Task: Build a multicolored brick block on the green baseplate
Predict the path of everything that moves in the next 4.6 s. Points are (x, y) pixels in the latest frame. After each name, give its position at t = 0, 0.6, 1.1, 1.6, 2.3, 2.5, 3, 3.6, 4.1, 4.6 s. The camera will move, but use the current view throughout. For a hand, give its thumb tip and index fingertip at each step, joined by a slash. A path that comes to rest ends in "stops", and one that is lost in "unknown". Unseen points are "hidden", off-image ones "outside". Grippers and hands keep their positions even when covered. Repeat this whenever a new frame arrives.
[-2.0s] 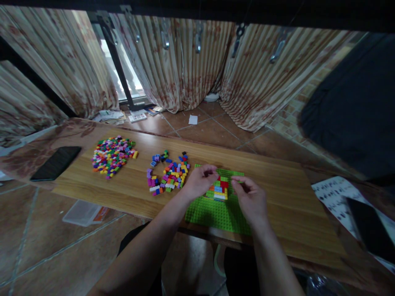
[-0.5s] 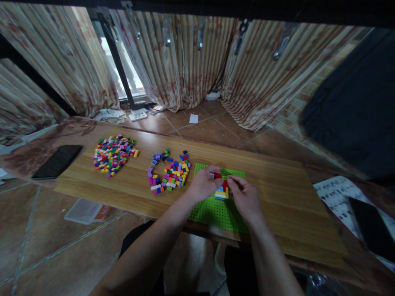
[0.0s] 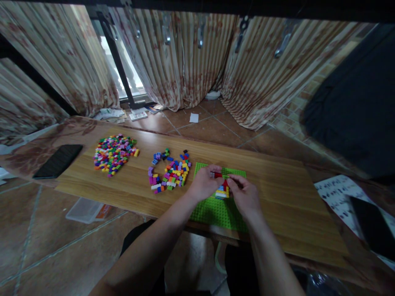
lavender brick: hidden hidden hidden hidden hidden hidden (158, 156) (158, 156) (159, 157) (174, 160)
left hand: (222, 181)/(225, 172) (222, 181)/(225, 173) (216, 164)/(217, 163) (206, 160)/(209, 163) (205, 163)/(207, 162) (186, 157)/(189, 155) (150, 159)/(153, 152) (153, 161)/(157, 157) (158, 164)/(161, 158) (160, 163)/(162, 160)
right hand: (227, 179)/(225, 177) (227, 178)/(225, 177) (238, 175)/(232, 175) (219, 184)/(216, 172) (223, 182)/(223, 172) (225, 181)/(225, 172) (224, 179)/(223, 173) stops

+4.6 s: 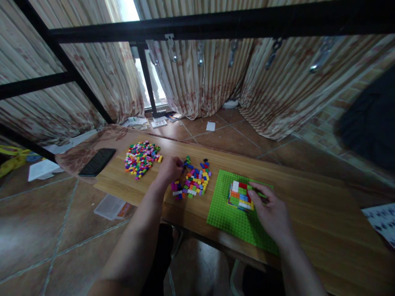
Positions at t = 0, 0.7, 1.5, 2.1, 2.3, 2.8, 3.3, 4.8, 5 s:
lavender brick: (196, 167) (231, 176) (249, 195) (245, 197) (243, 195) hidden hidden hidden hidden
left hand: (181, 169)/(183, 166) (234, 178)/(230, 176) (231, 180)/(232, 183) (232, 186)/(236, 183) (233, 186)/(237, 184) (242, 193)/(240, 186) (240, 192)/(240, 188) (246, 194)/(241, 189) (248, 193)/(239, 186)
right hand: (251, 191)/(248, 185) (261, 190)/(260, 183) (251, 198)/(248, 194) (248, 199)/(245, 197) (245, 198)/(241, 197) (248, 198)/(243, 198) (247, 197)/(243, 197) (256, 194)/(252, 190) (257, 194)/(253, 190)

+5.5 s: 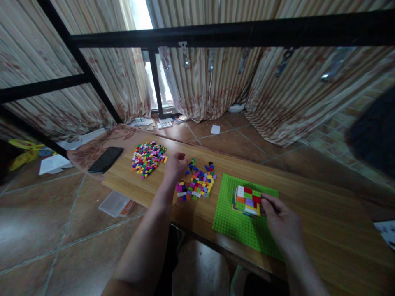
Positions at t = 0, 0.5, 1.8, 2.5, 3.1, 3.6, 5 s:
light blue brick: hidden hidden (278, 195) (257, 202) stops
left hand: (186, 160)/(186, 156) (183, 164)/(185, 161) (249, 187)/(247, 185) (240, 189)/(240, 184) (240, 190)/(241, 184) (241, 192)/(242, 186) (180, 173)/(185, 168)
right hand: (263, 199)/(259, 196) (263, 198)/(259, 196) (278, 200)/(276, 193) (258, 206)/(256, 201) (261, 198)/(262, 191) (254, 197)/(257, 191) (271, 195)/(267, 194)

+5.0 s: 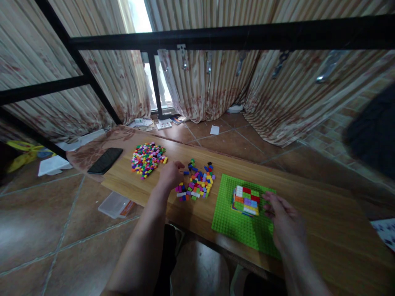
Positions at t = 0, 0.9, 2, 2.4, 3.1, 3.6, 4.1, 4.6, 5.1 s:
left hand: (179, 173)/(184, 169) (193, 178)/(195, 177) (246, 200)/(250, 200) (253, 202)/(259, 199) (241, 201)/(246, 195) (237, 197)/(238, 187) (238, 195)/(236, 185) (244, 194)/(238, 185) (242, 195)/(240, 185)
right hand: (269, 194)/(265, 194) (269, 195)/(265, 193) (271, 194)/(267, 192) (258, 201)/(254, 196) (265, 199)/(259, 196) stops

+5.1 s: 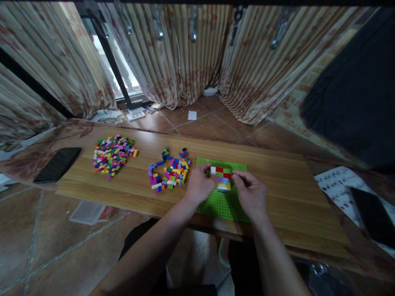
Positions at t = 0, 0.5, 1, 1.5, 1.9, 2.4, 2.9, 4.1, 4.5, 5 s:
small yellow brick: hidden hidden hidden hidden hidden hidden hidden (200, 166) (220, 175) (207, 172)
left hand: (216, 176)/(214, 166) (217, 175)/(212, 167) (197, 167)/(202, 166) (179, 157)/(182, 156) (165, 166)/(169, 166) (161, 175)/(166, 172) (166, 171)/(167, 171) (202, 171)/(204, 170) (224, 181)/(223, 178) (209, 178)/(210, 177)
right hand: (234, 175)/(231, 174) (234, 176)/(232, 174) (238, 173)/(235, 172) (239, 173)/(235, 172) (238, 174)/(235, 173) (236, 174)/(234, 174) (235, 174)/(233, 174) (231, 177)/(230, 171) (221, 183)/(219, 172) (227, 179)/(223, 175)

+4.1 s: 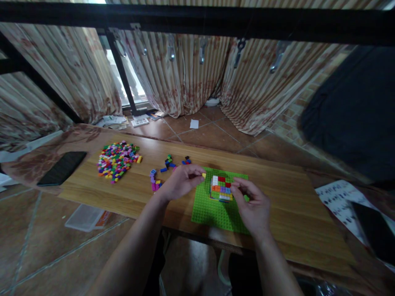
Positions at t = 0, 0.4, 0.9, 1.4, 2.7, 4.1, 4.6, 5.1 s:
small yellow brick: (204, 175) (222, 184) (209, 181) (212, 186) (214, 188) stops
left hand: (205, 180)/(207, 179) (228, 191)/(226, 188) (212, 187)/(213, 186) (213, 191)/(213, 188) (217, 186)/(214, 184) (173, 172)/(176, 176) (181, 175)/(186, 173) (189, 176)/(187, 177)
right hand: (233, 187)/(233, 181) (224, 192)/(222, 181) (230, 189)/(226, 184) (235, 187)/(230, 184) (235, 187)/(230, 184) (236, 185)/(233, 183) (236, 185)/(234, 182) (245, 183)/(243, 179)

